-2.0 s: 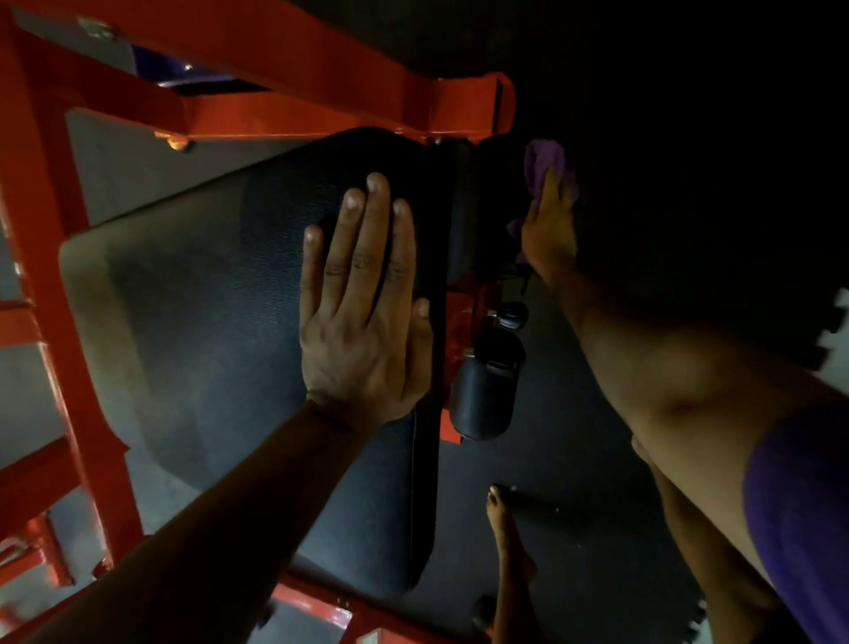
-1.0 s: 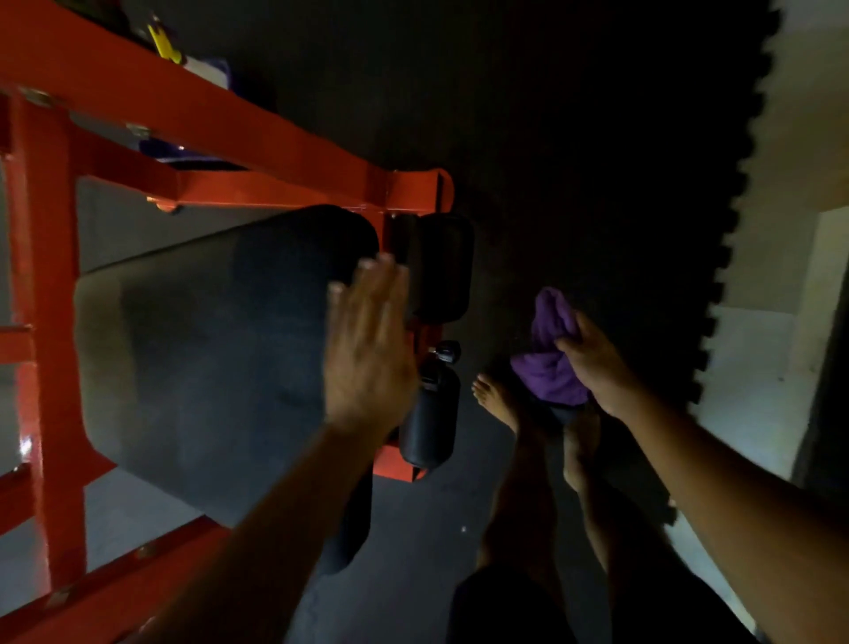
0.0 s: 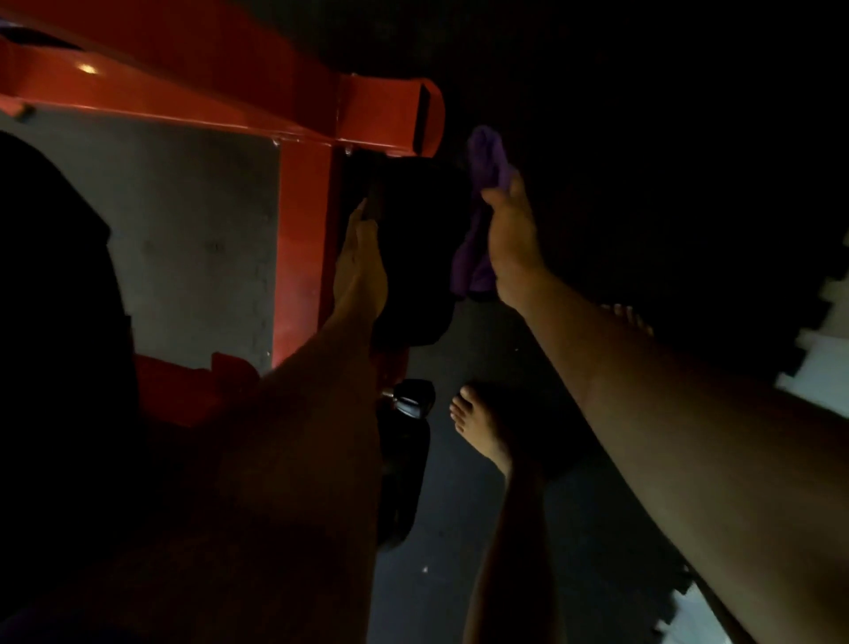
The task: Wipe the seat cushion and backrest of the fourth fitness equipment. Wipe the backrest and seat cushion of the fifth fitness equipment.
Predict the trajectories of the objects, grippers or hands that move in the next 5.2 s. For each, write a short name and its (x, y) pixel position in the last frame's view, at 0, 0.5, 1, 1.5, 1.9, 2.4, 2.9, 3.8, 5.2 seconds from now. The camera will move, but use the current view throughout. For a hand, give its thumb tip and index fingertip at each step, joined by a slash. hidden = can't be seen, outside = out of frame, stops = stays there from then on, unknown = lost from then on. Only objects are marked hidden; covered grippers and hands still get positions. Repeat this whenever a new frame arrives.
purple cleaning cloth: (480, 212) (468, 241) (491, 322) (477, 333) outside hidden hidden hidden outside
left hand: (364, 216)/(358, 196) (391, 216)/(370, 174) (393, 212)/(370, 171) (409, 219)/(373, 180) (520, 463)/(430, 334) unknown
right hand: (477, 203)/(484, 169) (475, 223)/(492, 198) (496, 294)/(504, 260) (489, 285)/(475, 292) unknown

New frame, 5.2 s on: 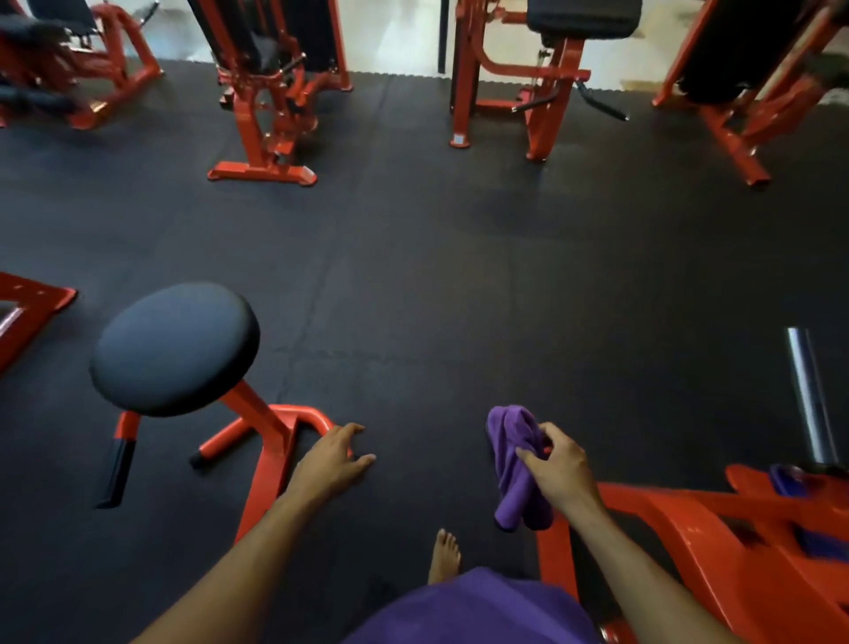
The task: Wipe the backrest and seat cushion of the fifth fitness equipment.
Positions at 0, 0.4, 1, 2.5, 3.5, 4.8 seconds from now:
purple cleaning cloth: (516, 465) (464, 321) (402, 137) (320, 8) outside outside
left hand: (373, 458)/(360, 431) (349, 343)/(336, 328) (324, 161)/(314, 148) (295, 38)/(292, 34) outside outside
right hand: (519, 458)/(528, 450) (465, 313)/(470, 308) (405, 128)/(409, 126) (324, 0)/outside outside outside

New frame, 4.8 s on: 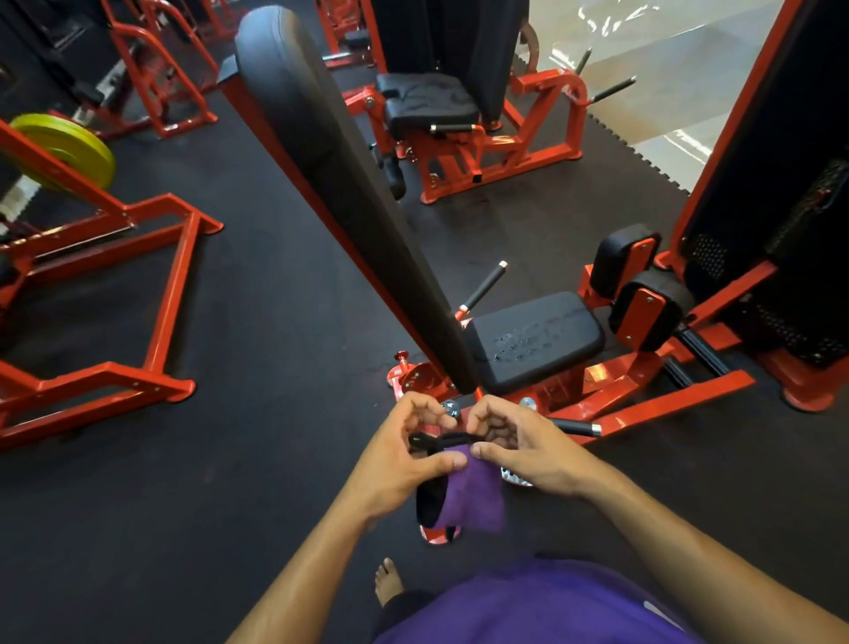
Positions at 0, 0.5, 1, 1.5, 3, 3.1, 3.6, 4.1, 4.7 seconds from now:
purple cleaning cloth: (463, 483) (488, 480) (475, 441) (420, 344) (426, 324) (428, 334) (419, 313) (436, 317) (478, 433)
left hand: (464, 462)/(444, 418) (461, 463)/(453, 445) (427, 427)/(424, 415) (401, 330)/(389, 298) (386, 246)/(406, 229) (386, 255)/(405, 240) (364, 255)/(367, 230) (389, 268)/(375, 228) (471, 450)/(450, 400)
right hand: (473, 448)/(471, 435) (479, 458)/(495, 448) (499, 408)/(529, 411) (441, 255)/(440, 260) (466, 211)/(466, 231) (463, 215)/(469, 247) (453, 211)/(474, 223) (442, 203)/(458, 168) (500, 405)/(493, 405)

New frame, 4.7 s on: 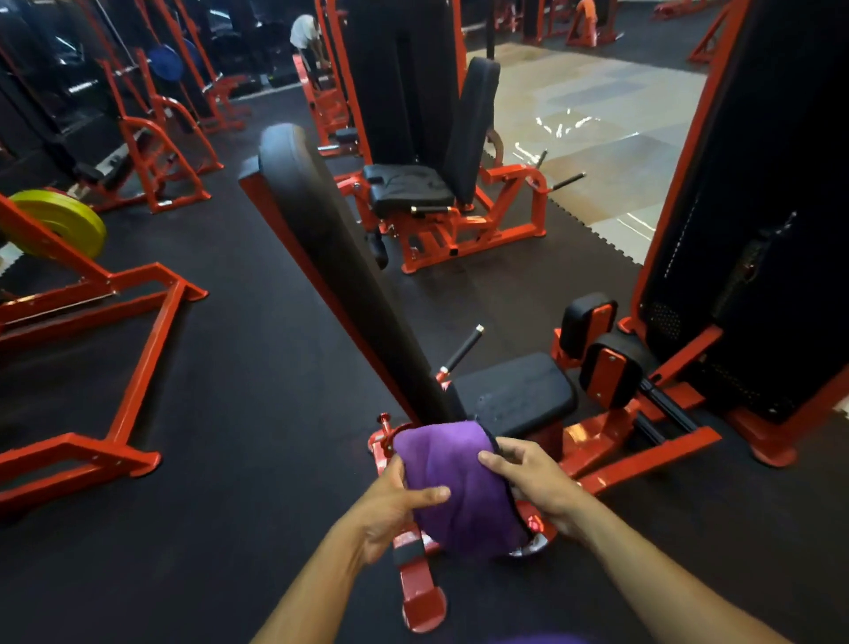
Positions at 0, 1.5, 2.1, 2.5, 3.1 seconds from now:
purple cleaning cloth: (460, 486) (465, 483) (442, 511) (424, 509) (305, 425)
left hand: (453, 502)/(432, 454) (446, 485)/(432, 456) (422, 500)/(421, 463) (379, 498)/(382, 480) (282, 363)/(289, 351)
right hand: (479, 457)/(473, 458) (491, 411)/(471, 414) (450, 479)/(447, 453) (423, 478)/(429, 464) (305, 385)/(316, 389)

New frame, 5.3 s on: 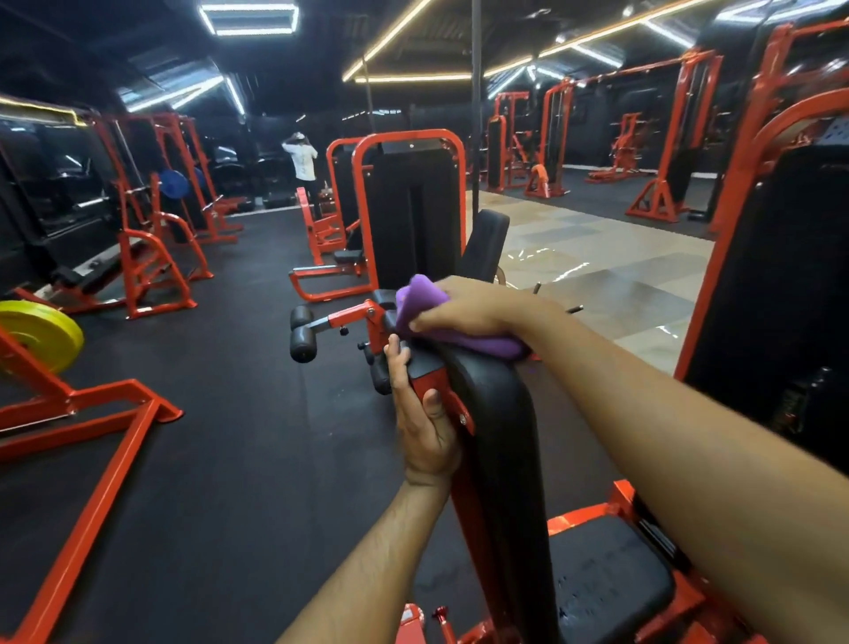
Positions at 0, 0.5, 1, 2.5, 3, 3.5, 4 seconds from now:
purple cleaning cloth: hidden (523, 388) (510, 436) (616, 602) (533, 521) (576, 575) outside

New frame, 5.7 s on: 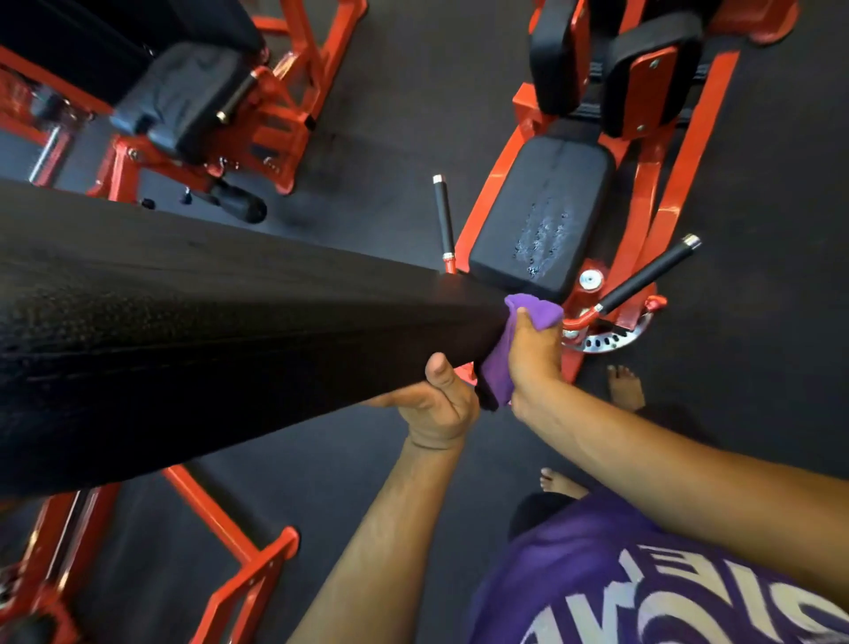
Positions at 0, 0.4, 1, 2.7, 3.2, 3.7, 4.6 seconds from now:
purple cleaning cloth: hidden (527, 330) (528, 336) (542, 339) (552, 331) (583, 359) (428, 525)

